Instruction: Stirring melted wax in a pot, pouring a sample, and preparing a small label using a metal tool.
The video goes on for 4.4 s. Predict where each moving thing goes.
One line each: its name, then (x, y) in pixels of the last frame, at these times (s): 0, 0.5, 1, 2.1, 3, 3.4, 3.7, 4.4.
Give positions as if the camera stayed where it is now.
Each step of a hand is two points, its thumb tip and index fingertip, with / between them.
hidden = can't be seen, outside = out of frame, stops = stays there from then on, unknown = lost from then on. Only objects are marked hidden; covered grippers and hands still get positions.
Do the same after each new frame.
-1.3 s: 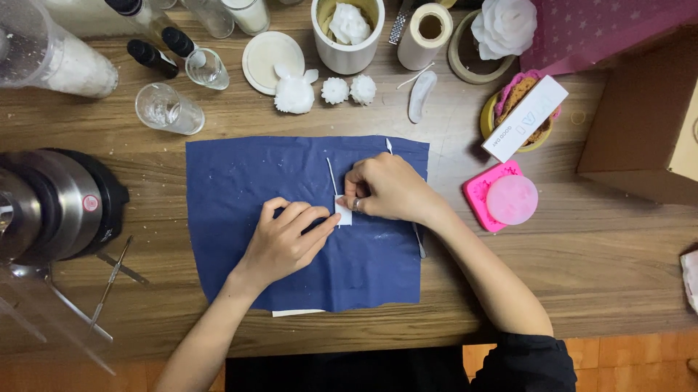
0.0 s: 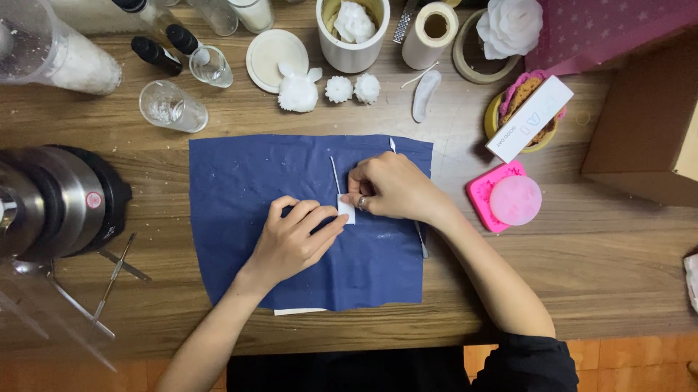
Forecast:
left hand: (338, 223)/(345, 221) (336, 225)/(341, 228) (347, 235)/(349, 223) (349, 244)/(353, 225) (341, 224)/(343, 214) (338, 225)/(344, 217) (340, 222)/(332, 199) (348, 217)/(328, 227)
right hand: (350, 200)/(359, 203) (348, 200)/(355, 198) (350, 205)/(359, 191) (349, 204)/(356, 196) (344, 182)/(343, 183) (341, 184)/(345, 186) (347, 183)/(339, 186) (361, 192)/(348, 199)

